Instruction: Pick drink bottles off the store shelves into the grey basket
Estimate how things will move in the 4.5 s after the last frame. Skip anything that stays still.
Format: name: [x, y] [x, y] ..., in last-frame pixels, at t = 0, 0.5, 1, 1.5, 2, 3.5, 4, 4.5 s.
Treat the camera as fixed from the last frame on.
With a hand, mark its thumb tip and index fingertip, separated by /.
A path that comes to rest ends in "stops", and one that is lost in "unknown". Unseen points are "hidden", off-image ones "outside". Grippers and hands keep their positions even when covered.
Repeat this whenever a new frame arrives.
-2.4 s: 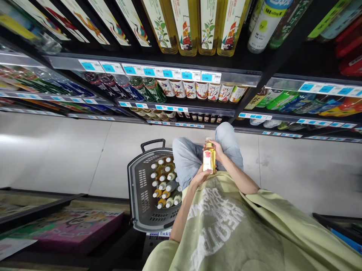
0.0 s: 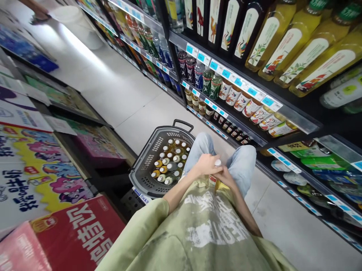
yellow tea bottle with red and white label: [214, 173] [171, 145] [163, 149] [168, 152] [168, 152] hidden hidden hidden
left hand: [221, 167]/[217, 164] [179, 136]/[174, 137] [168, 144]/[165, 141] [171, 148]/[169, 146] [171, 149]/[169, 147] [184, 144]/[187, 144] [197, 147]/[198, 144] [208, 149]/[210, 148]
right hand: [211, 172]/[212, 168] [249, 168]/[249, 169] [247, 169]/[248, 170] [247, 169]/[249, 168] [247, 167]/[249, 167] [248, 163]/[248, 165] [247, 163]/[246, 164] [246, 160]/[246, 161]

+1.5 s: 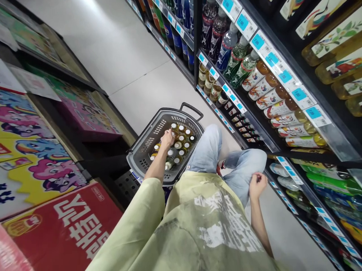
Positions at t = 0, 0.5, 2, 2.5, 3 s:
left hand: [174, 135]/[172, 131] [174, 136]/[172, 132] [189, 133]/[192, 134] [205, 142]/[205, 138] [216, 145]/[218, 144]
right hand: [255, 175]/[255, 174] [255, 173]/[256, 173] [256, 169]/[254, 170] [255, 169]/[253, 168] [256, 166]/[255, 167]

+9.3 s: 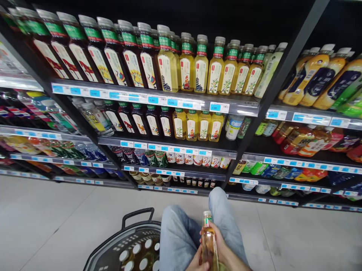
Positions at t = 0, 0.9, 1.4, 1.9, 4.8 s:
yellow tea bottle with green neck band: [209, 244] [209, 242] [209, 243] [209, 247] [209, 252]
left hand: [204, 265]/[212, 241] [214, 263]/[212, 239] [212, 259]/[205, 234] [209, 252]/[207, 239] [207, 252]/[211, 240]

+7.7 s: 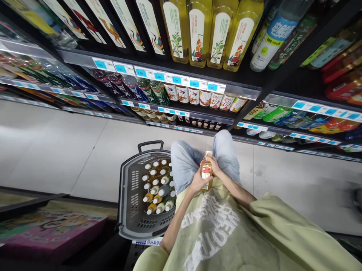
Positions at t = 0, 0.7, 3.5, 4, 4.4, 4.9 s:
yellow tea bottle with green neck band: [206, 172] [207, 171] hidden [145, 194] [150, 195] [147, 191]

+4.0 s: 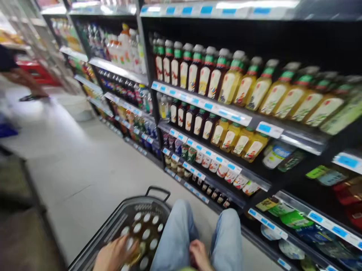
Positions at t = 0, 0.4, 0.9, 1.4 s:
yellow tea bottle with green neck band: [130, 251] [129, 258] [130, 249] outside
left hand: [133, 243]/[131, 240] [130, 258]/[133, 249] [130, 250]/[138, 240] outside

